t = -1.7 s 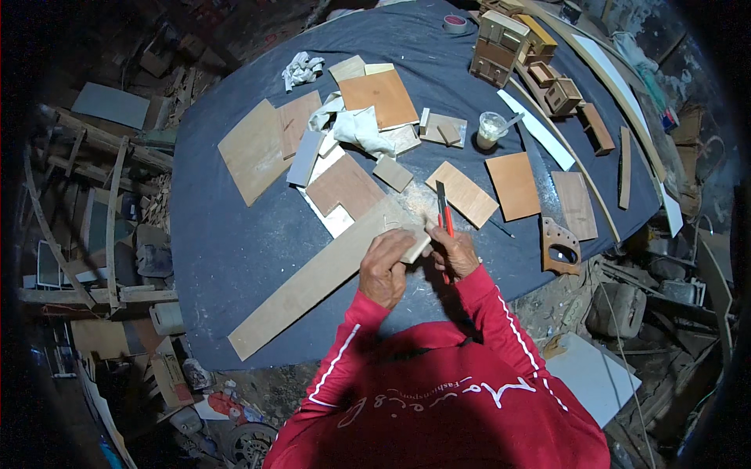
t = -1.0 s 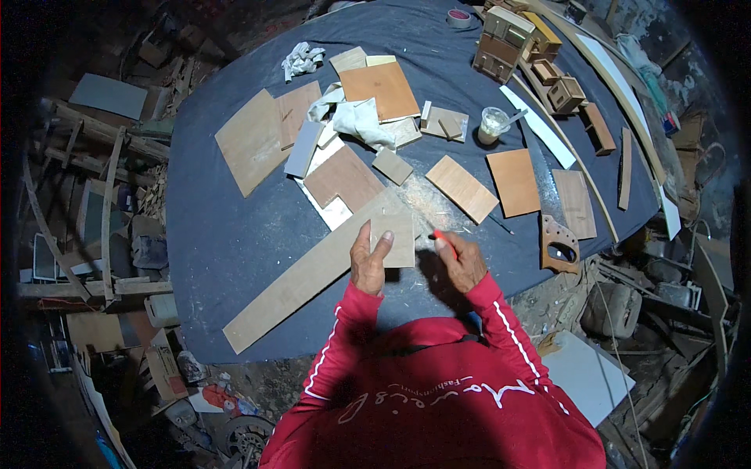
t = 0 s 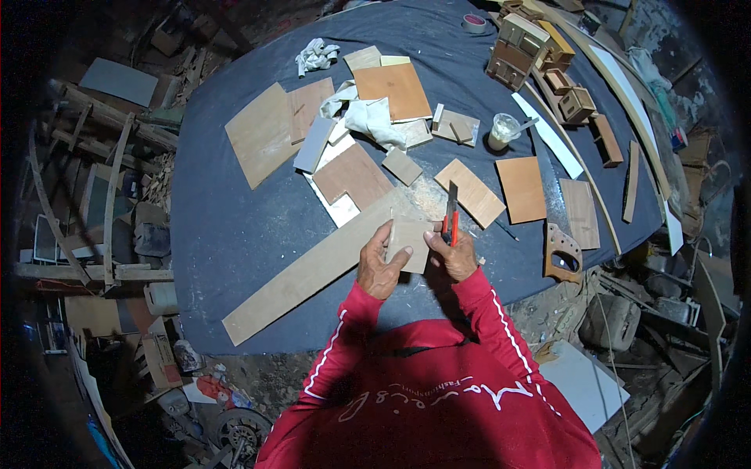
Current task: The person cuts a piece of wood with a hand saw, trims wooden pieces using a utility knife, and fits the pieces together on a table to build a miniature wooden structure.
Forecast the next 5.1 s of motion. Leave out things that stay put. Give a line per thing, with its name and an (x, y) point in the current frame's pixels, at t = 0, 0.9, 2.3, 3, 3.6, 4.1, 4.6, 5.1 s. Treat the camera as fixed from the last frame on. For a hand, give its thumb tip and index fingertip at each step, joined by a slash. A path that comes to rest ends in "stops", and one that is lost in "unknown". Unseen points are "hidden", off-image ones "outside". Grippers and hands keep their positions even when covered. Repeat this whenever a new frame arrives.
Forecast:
small square plywood piece: (410, 245) (407, 240) (381, 229) (381, 249) (397, 239) (358, 282) (332, 275) (384, 233)
red utility knife: (452, 219) (446, 227) (444, 235) (428, 219) (432, 250) (437, 224) (422, 203) (431, 242)
long plywood plank: (316, 269) (316, 269) (316, 269) (316, 269) (316, 269) (316, 269) (310, 248) (309, 249)
pinkish-brown board with white edge: hidden hidden (398, 247) (406, 237) (408, 234) (398, 241) (387, 231) (396, 228)
left hand: (410, 252)/(399, 219) (409, 266)/(395, 210) (376, 229)/(369, 221) (380, 249)/(374, 241) (392, 234)/(386, 219) (353, 279)/(346, 267) (324, 271)/(323, 263) (380, 229)/(373, 223)
right hand: (426, 235)/(428, 232) (420, 246)/(422, 243) (432, 252)/(429, 253) (417, 233)/(409, 231) (432, 260)/(430, 264) (432, 237)/(428, 244) (420, 213)/(410, 221) (433, 253)/(428, 263)

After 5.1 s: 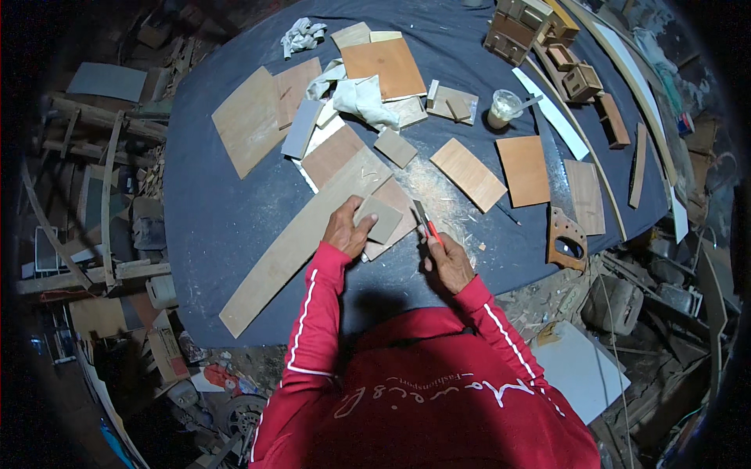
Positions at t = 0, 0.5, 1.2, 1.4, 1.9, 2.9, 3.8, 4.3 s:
small square plywood piece: (379, 219) (391, 208) (384, 209) (389, 208) (392, 223) (390, 231) stops
red utility knife: (428, 227) (422, 230) (424, 226) (424, 225) (422, 237) (410, 245) (409, 240) (411, 247)
long plywood plank: (300, 239) (300, 239) (276, 262) (307, 228) stops
left hand: (373, 216)/(366, 209) (386, 217)/(378, 193) (381, 157)/(379, 184) (390, 205)/(378, 204) (392, 235)/(390, 219) (390, 241)/(387, 228) (391, 242)/(390, 230) (392, 241)/(392, 233)
right hand: (431, 239)/(426, 250) (428, 241)/(428, 250) (434, 237)/(424, 246) (430, 238)/(428, 252) (428, 251)/(429, 262) (414, 258)/(418, 266) (412, 254)/(418, 265) (414, 268)/(416, 264)

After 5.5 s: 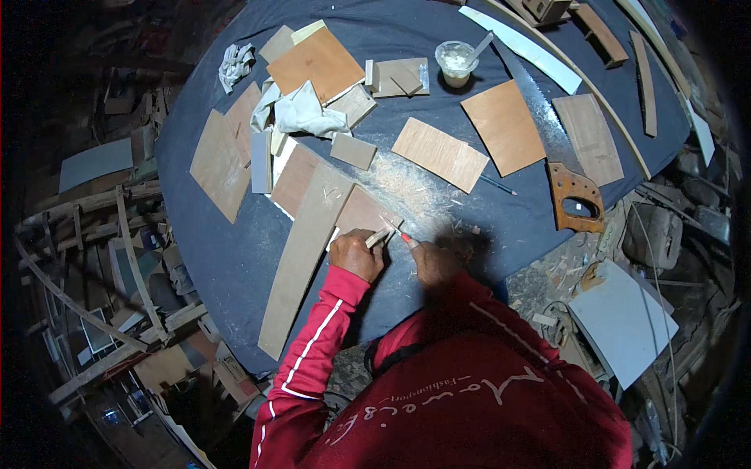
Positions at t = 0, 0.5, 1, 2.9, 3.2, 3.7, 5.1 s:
left hand: (375, 245)/(373, 240) (378, 245)/(376, 238) (362, 245)/(361, 214) (370, 239)/(362, 222) (374, 242)/(372, 230) (374, 244)/(370, 237) (376, 248)/(376, 239)
right hand: (405, 255)/(411, 254) (411, 259)/(412, 254) (420, 239)/(420, 261) (418, 245)/(423, 263) (416, 246)/(418, 265) (410, 250)/(416, 270) (404, 264)/(410, 263)

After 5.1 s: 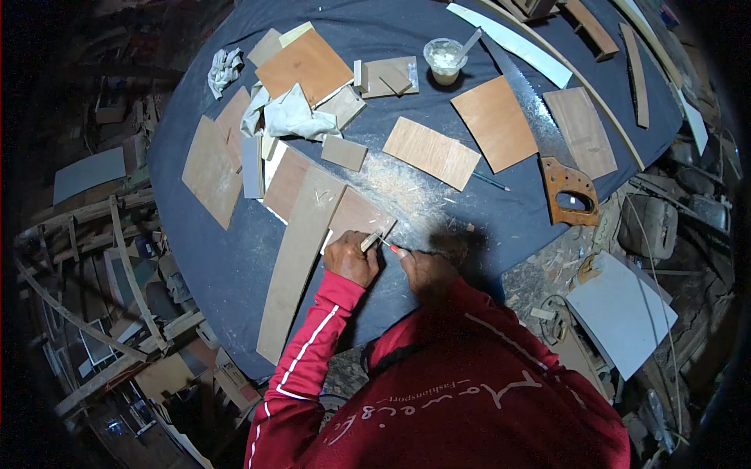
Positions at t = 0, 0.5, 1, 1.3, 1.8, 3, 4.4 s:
small square plywood piece: (370, 240) (369, 241) (370, 241) (372, 242) (372, 242) (371, 241) (361, 227)
red utility knife: (394, 249) (390, 246) (397, 250) (392, 244) (397, 248) (392, 240) (402, 232)
left hand: (370, 250)/(370, 240) (370, 250)/(369, 238) (369, 250)/(372, 237) (370, 250)/(371, 239) (371, 252)/(369, 243) (370, 248)/(370, 241) (368, 231)/(356, 215)
right hand: (398, 265)/(405, 264) (394, 260)/(403, 264) (405, 268)/(405, 262) (400, 262)/(400, 256) (406, 260)/(407, 258) (406, 253)/(405, 244) (412, 248)/(412, 242)

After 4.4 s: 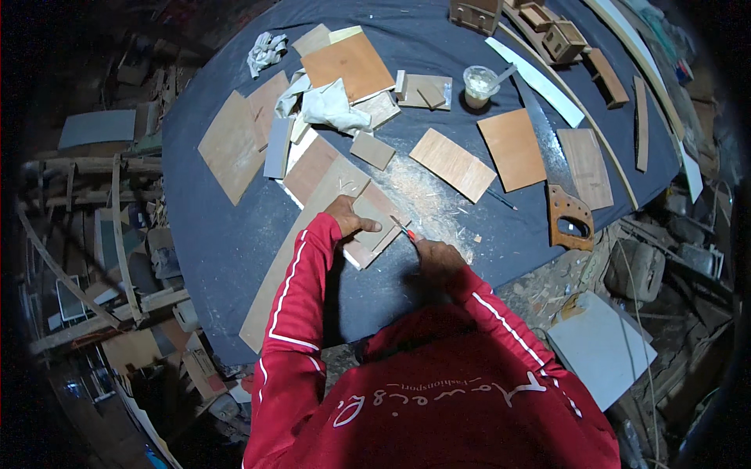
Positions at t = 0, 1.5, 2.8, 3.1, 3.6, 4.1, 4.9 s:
small square plywood piece: (372, 224) (383, 268) (401, 252) (428, 251) (465, 214) (469, 204) (467, 222)
red utility knife: (411, 234) (424, 205) (439, 236) (469, 236) (499, 201) (498, 188) (495, 208)
left hand: (379, 228)/(368, 213) (360, 232)/(385, 221) (396, 241)/(387, 219) (423, 245)/(414, 221) (416, 252)/(419, 234) (431, 250)/(432, 239) (431, 131)/(416, 115)
right hand: (419, 251)/(418, 246) (413, 236)/(409, 231) (416, 257)/(425, 243) (444, 257)/(450, 250) (479, 218)/(487, 210) (479, 208)/(486, 202) (498, 225)/(510, 209)

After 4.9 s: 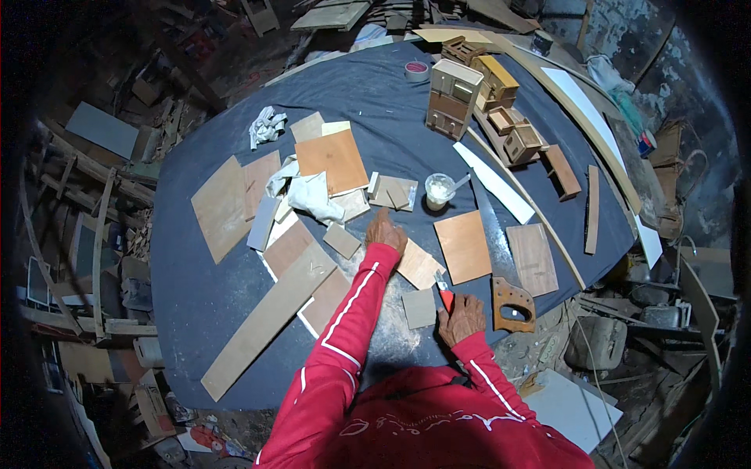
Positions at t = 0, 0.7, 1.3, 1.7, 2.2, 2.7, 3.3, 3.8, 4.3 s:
left hand: (396, 228)/(385, 212) (395, 206)/(398, 193) (400, 206)/(410, 167) (401, 208)/(408, 165) (398, 208)/(403, 169) (399, 206)/(402, 174) (401, 204)/(405, 174) (401, 205)/(405, 178) (399, 204)/(403, 184)
right hand: (447, 313)/(460, 299) (448, 289)/(448, 276) stops

